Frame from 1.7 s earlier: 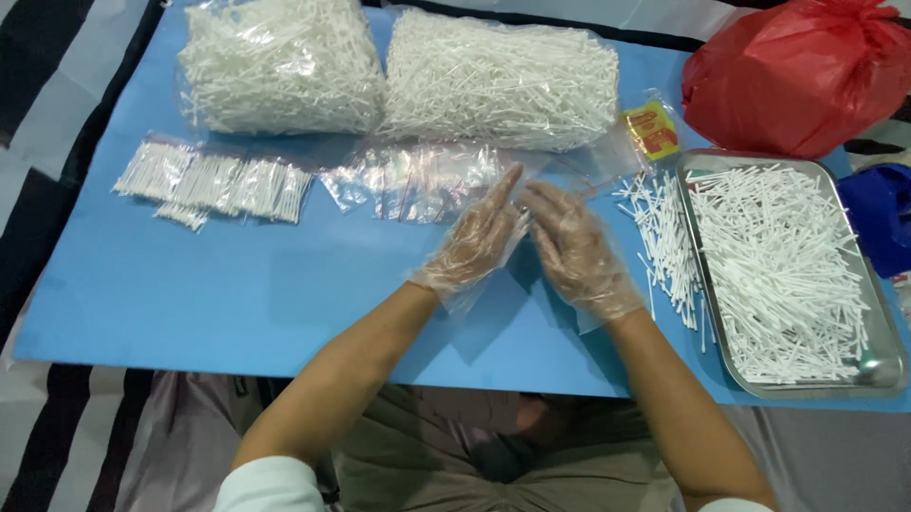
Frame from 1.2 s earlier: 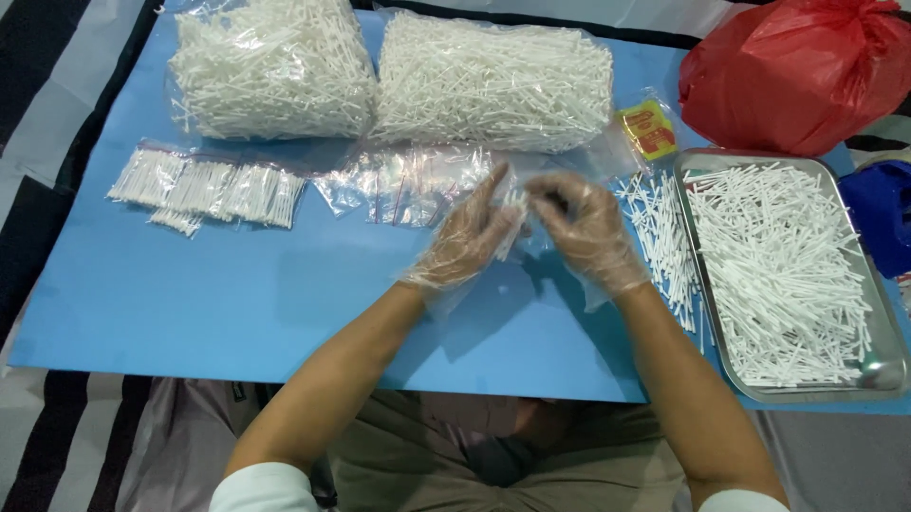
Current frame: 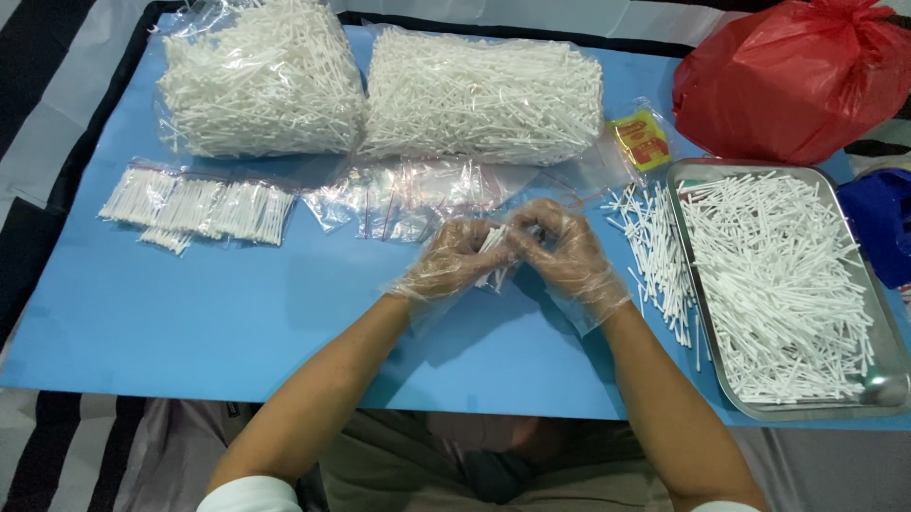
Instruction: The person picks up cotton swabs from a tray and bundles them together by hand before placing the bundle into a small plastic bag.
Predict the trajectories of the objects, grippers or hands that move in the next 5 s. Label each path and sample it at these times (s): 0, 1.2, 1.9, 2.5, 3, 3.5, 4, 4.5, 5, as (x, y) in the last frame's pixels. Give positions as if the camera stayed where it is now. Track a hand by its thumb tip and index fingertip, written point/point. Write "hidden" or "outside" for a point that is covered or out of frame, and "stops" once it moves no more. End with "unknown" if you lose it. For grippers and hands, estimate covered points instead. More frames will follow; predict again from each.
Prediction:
small zip bag of cotton swabs: (495, 253) (498, 245) (492, 255) (499, 259) (497, 251) (499, 232) (503, 231) (503, 236) (504, 246)
left hand: (524, 255)/(519, 241) (510, 245)/(509, 250) (498, 255)/(504, 235) (511, 259)/(513, 245) (497, 252)/(499, 237) (514, 245)/(507, 232) (509, 244)/(499, 247) (502, 248)/(500, 244) (505, 257)/(503, 255)
right hand: (507, 235)/(512, 223) (505, 238)/(517, 202) (503, 252)/(508, 236) (504, 253)/(502, 227) (507, 243)/(506, 215) (517, 232)/(521, 224) (506, 230)/(518, 224) (521, 228)/(521, 210) (506, 243)/(511, 220)

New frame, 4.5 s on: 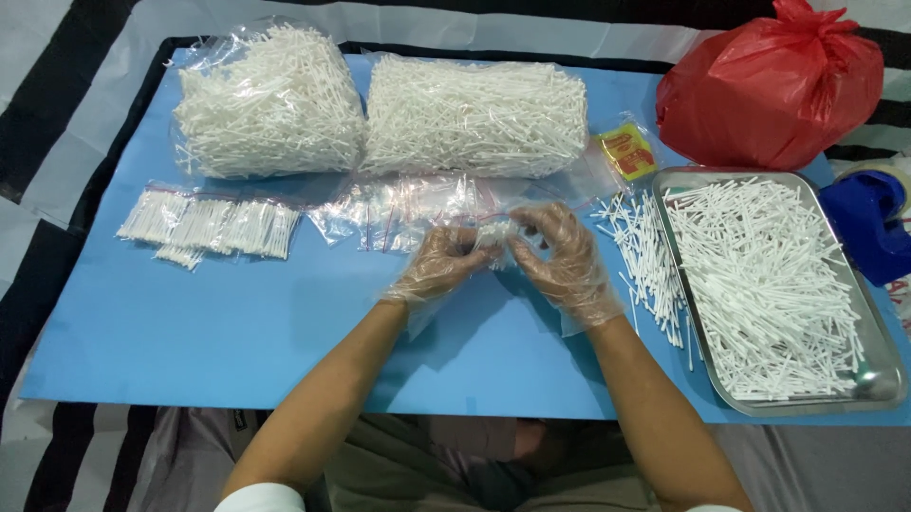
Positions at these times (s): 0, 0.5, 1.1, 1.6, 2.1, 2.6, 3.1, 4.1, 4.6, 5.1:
small zip bag of cotton swabs: (495, 242) (497, 252) (494, 246) (493, 247) (496, 252) (500, 235) (495, 227) (279, 215) (284, 217) (289, 220)
left hand: (496, 254)/(494, 251) (499, 263)/(497, 261) (494, 253)/(497, 246) (498, 254)/(499, 244) (499, 259)/(502, 254) (497, 239)/(495, 241) (494, 232)/(493, 231) (259, 224)/(247, 202) (321, 211)/(308, 195) (561, 267)/(559, 261)
right hand: (511, 233)/(510, 216) (497, 247)/(501, 226) (510, 236)/(512, 217) (505, 240)/(510, 224) (499, 240)/(507, 210) (512, 230)/(518, 234) (511, 222)/(520, 215) (301, 231)/(305, 216) (402, 252)/(400, 245) (627, 273)/(643, 273)

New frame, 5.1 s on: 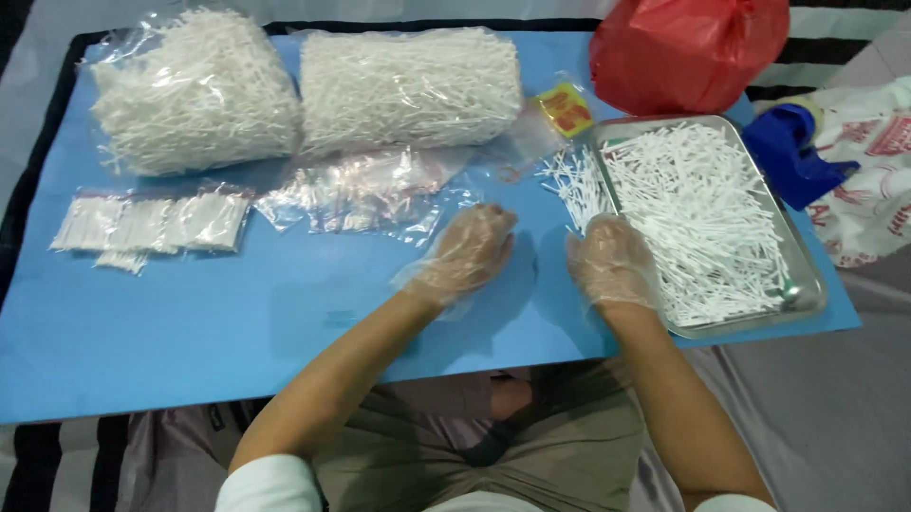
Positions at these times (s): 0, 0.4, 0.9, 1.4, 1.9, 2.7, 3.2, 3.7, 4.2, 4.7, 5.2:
bundle of cotton swabs: hidden hidden hidden hidden hidden (538, 196) (524, 195) (515, 190) (504, 195) stops
left hand: (511, 237)/(509, 231) (586, 176)/(593, 178) (553, 207)/(579, 195) (504, 241)/(533, 198) (510, 239)/(531, 208) (533, 214)/(540, 197) (518, 208)/(523, 219) (513, 200)/(524, 211) (503, 196)/(509, 219) (501, 197)/(507, 214) (501, 190)/(513, 207)
right hand: (574, 236)/(590, 235) (576, 236)/(597, 225) (565, 239)/(597, 220) (566, 234)/(584, 240) (592, 229)/(595, 235) (535, 190)/(540, 191) (547, 184)/(548, 179) (570, 275)/(567, 268) (513, 188)/(503, 170) (519, 193)/(510, 172) (514, 191)/(514, 187)

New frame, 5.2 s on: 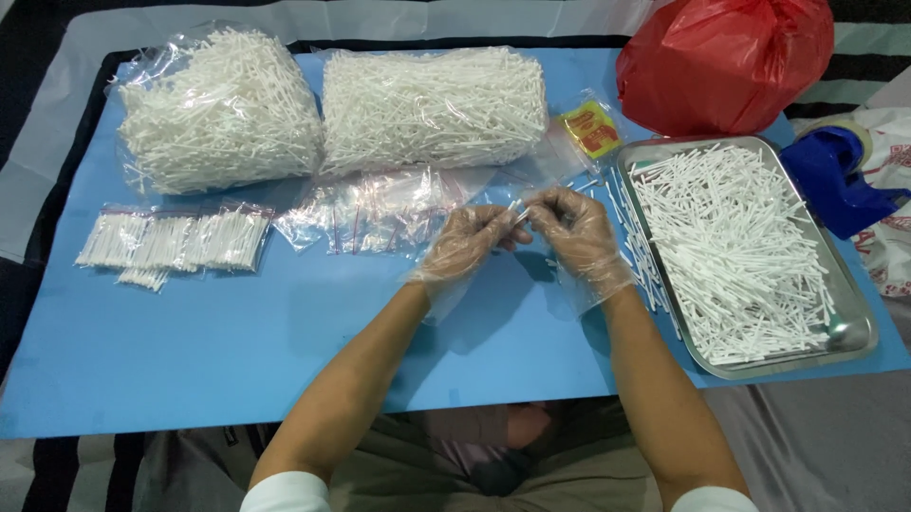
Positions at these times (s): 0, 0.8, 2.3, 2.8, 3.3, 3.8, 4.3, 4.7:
bundle of cotton swabs: (515, 213) (485, 196) (501, 197) (501, 197) (521, 191) (516, 194) stops
left hand: (515, 211)/(527, 227) (487, 190)/(501, 199) (505, 198)/(510, 195) (500, 192)/(504, 186) (517, 201)/(517, 196) (509, 204)/(517, 212) (513, 203)/(515, 198) (511, 200)/(515, 200)
right hand: (528, 210)/(528, 206) (526, 216)/(526, 223) (511, 215)/(507, 226) (513, 214)/(509, 224) stops

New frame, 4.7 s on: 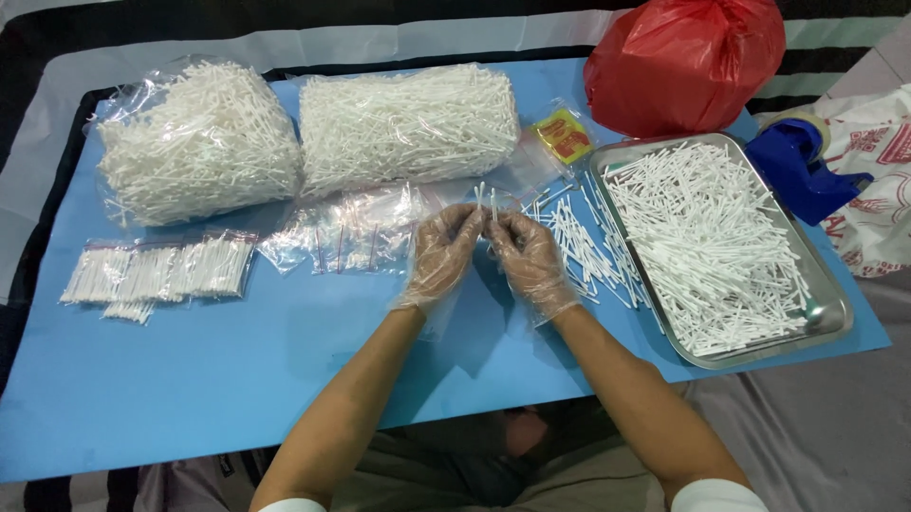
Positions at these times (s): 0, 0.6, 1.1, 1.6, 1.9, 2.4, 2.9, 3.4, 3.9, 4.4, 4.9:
bundle of cotton swabs: (485, 205) (474, 199) (473, 201) (474, 200) (474, 200) (475, 198) (472, 201) (480, 203) (480, 208) (452, 196) (464, 202)
left hand: (484, 212)/(489, 212) (471, 206)/(479, 206) (475, 207)/(483, 208) (476, 208)/(484, 210) (476, 209)/(487, 210) (476, 207)/(484, 208) (475, 205)/(486, 205) (487, 206)/(491, 205) (489, 215)/(489, 215) (465, 200)/(474, 202) (466, 208)/(475, 210)

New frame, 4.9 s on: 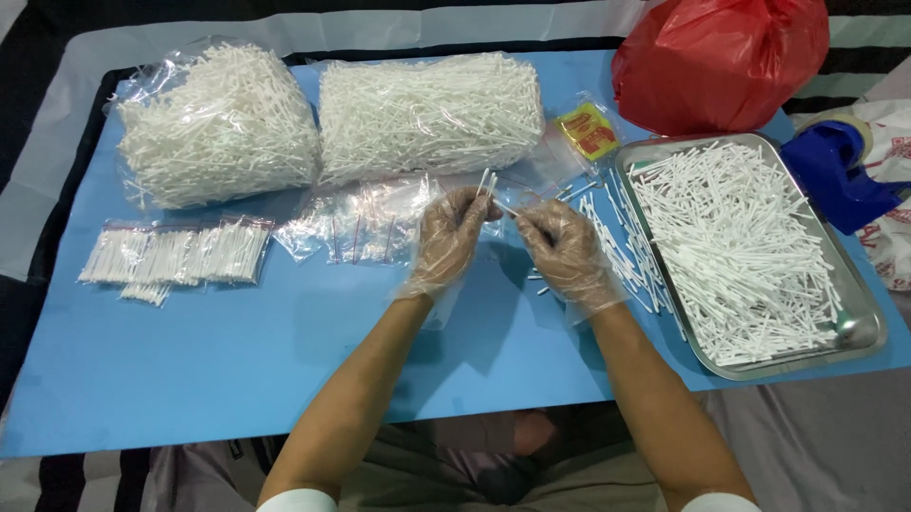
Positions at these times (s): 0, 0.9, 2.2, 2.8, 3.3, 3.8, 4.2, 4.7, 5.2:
bundle of cotton swabs: (484, 192) (514, 209) (497, 210) (506, 210) (496, 203) (495, 205) (508, 220) (516, 221) (517, 221)
left hand: (486, 199)/(495, 201) (514, 222)/(522, 226) (499, 219)/(509, 227) (506, 216)/(519, 223) (499, 207)/(511, 205) (497, 210)/(509, 214) (507, 226)/(519, 234) (522, 227)/(530, 235) (523, 230)/(526, 250)
right hand: (520, 220)/(519, 223) (511, 212)/(518, 219) (543, 273)/(540, 268) (562, 200)/(569, 193) (519, 225)/(518, 230) (544, 219)/(543, 220) (537, 233)/(539, 237) (517, 225)/(523, 234) (513, 222)/(527, 240)

